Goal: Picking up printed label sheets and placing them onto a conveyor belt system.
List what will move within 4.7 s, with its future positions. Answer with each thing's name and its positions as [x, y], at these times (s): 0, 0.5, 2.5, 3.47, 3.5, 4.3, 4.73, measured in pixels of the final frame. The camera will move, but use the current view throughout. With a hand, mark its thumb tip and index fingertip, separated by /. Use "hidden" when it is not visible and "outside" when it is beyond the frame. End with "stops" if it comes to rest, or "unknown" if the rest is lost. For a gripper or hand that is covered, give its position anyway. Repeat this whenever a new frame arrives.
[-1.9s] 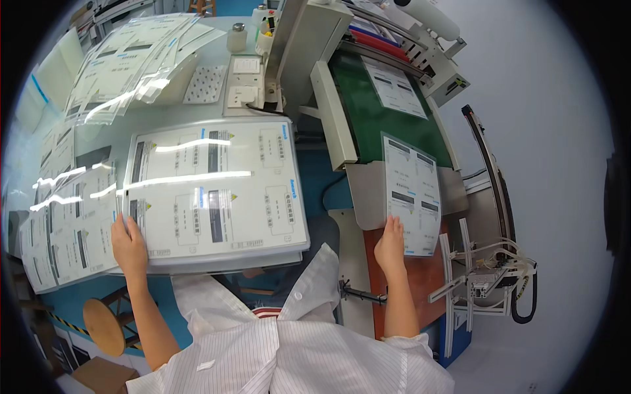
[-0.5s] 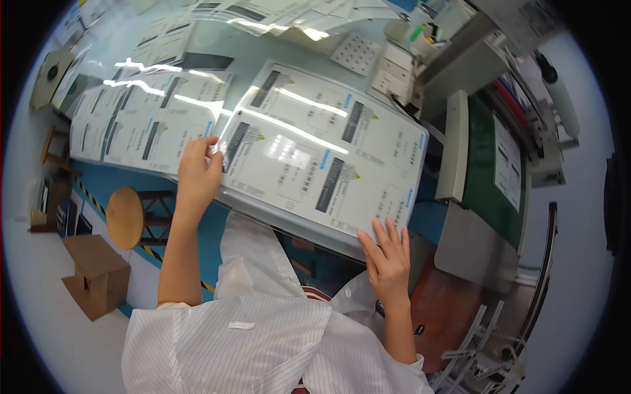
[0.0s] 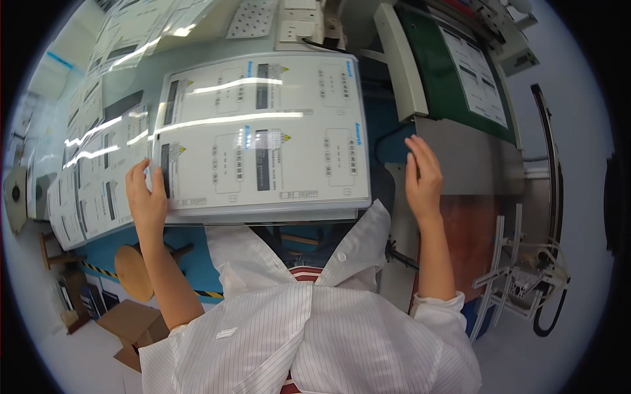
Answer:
printed label sheet: [476, 77] [476, 77] [444, 98] [231, 142] [233, 139] [263, 129] [258, 131]
right hand: [413, 156]/[410, 141] [463, 137]/[470, 129] [455, 182]/[452, 156] [356, 201]/[331, 186] [356, 201]/[331, 186] [383, 183]/[378, 162] [352, 196]/[371, 164]

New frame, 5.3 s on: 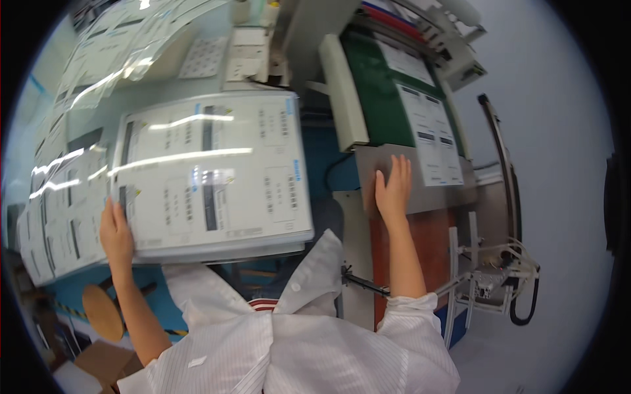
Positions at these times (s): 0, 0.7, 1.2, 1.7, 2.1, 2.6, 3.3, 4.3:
printed label sheet: [431, 133] [443, 160] [439, 155] [208, 177] [172, 193] [183, 188] [212, 170] [212, 170]
printed label sheet: [405, 61] [405, 61] [405, 61] [405, 61] [405, 61] [405, 61] [405, 61] [439, 152]
left hand: [116, 206]/[111, 199] [117, 203]/[111, 197] [119, 206]/[114, 199] [117, 191]/[130, 187] [117, 211]/[116, 202] [116, 211]/[114, 207] [114, 199]/[109, 190] [113, 199]/[106, 192]
right hand: [382, 172]/[394, 157] [411, 203]/[427, 191] [436, 199]/[435, 192] [349, 236]/[335, 219] [297, 231]/[279, 212] [288, 235]/[274, 208] [393, 176]/[401, 163] [411, 164]/[429, 164]

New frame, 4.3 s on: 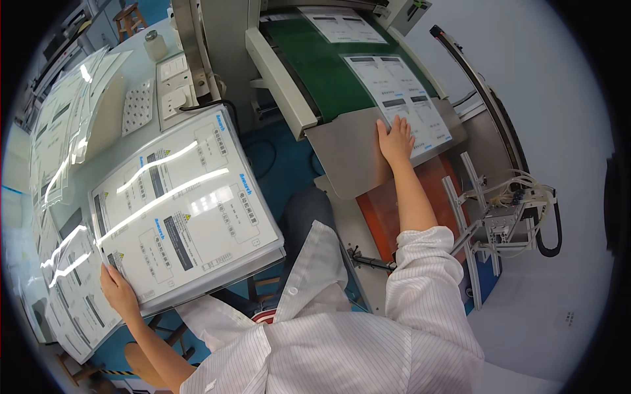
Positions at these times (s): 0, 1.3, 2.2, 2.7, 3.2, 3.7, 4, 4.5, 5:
printed label sheet: [399, 101] [222, 131] [166, 225] [172, 222] [179, 208] stops
printed label sheet: [345, 28] [345, 28] [345, 28] [345, 28] [345, 28] [392, 85] [401, 99] [393, 135] [191, 195]
right hand: [379, 123]/[399, 117] [360, 206]/[337, 188] [281, 239]/[257, 237] [290, 244]/[256, 238] [376, 133]/[383, 119] [378, 119]/[391, 107] [382, 131]/[400, 122] [371, 193]/[378, 166] [314, 242]/[287, 234]

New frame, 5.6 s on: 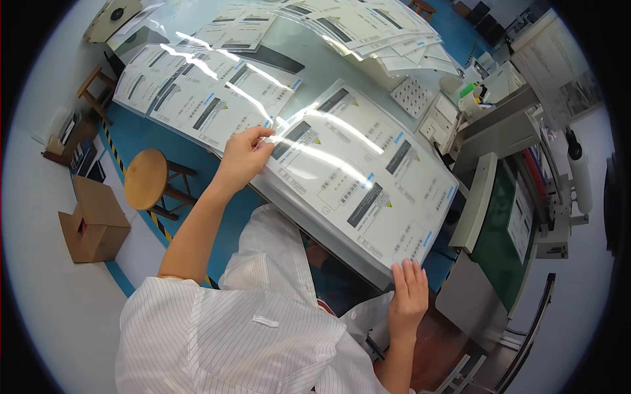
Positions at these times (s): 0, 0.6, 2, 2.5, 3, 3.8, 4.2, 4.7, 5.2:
printed label sheet: [521, 222] [521, 222] [505, 273] [487, 292] [473, 303] [370, 180] [364, 180] [358, 178] [358, 178]
left hand: [274, 148]/[278, 142] [267, 150]/[269, 137] [275, 126]/[270, 110] [276, 129]/[270, 113] [278, 135]/[272, 116] [281, 147]/[287, 142] [265, 152]/[266, 141] [263, 142]/[261, 126] [275, 122]/[267, 110]
right hand: [405, 281]/[400, 266] [404, 286]/[404, 267] [483, 279]/[491, 283] [455, 293]/[469, 295] [441, 313]/[451, 302] [409, 285]/[406, 271] [397, 281]/[405, 262] [440, 277]/[448, 265] [469, 278]/[482, 279]

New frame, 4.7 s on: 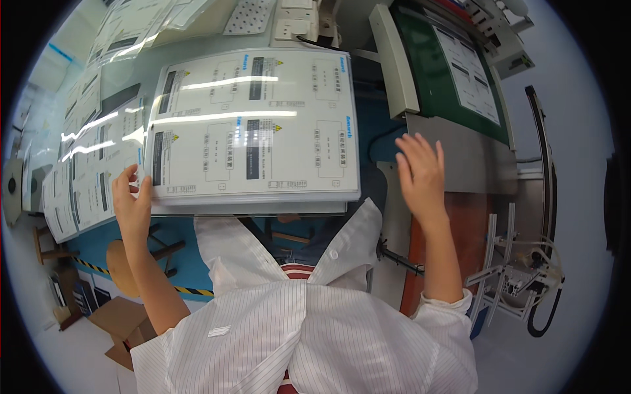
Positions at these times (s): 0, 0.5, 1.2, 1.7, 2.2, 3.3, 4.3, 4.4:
printed label sheet: [468, 77] [468, 77] [484, 120] [479, 158] [469, 162] [228, 140] [253, 126] [252, 126]
left hand: [144, 177]/[135, 165] [149, 148]/[139, 144] unknown
right hand: [401, 160]/[400, 142] [442, 138]/[457, 131] [455, 131]/[471, 130] [430, 172]/[450, 164] [435, 205]/[442, 182] [362, 190]/[351, 178] [348, 193]/[366, 179] [345, 191]/[363, 180]

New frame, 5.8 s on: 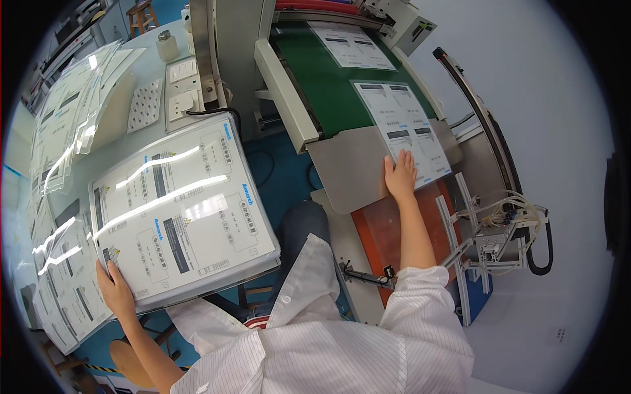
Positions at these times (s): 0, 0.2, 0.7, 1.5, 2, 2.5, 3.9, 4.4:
printed label sheet: [402, 130] [390, 145] [374, 156] [167, 231] [171, 221] [178, 212] stops
printed label sheet: [352, 46] [352, 46] [352, 46] [352, 46] [352, 46] [352, 46] [398, 120] [384, 161]
right hand: [386, 158]/[404, 150] [362, 187]/[385, 168] [380, 203]/[372, 178] [278, 255]/[249, 254] [274, 257]/[240, 238] [333, 186]/[321, 171] [376, 140]/[392, 133] [346, 204]/[369, 181]

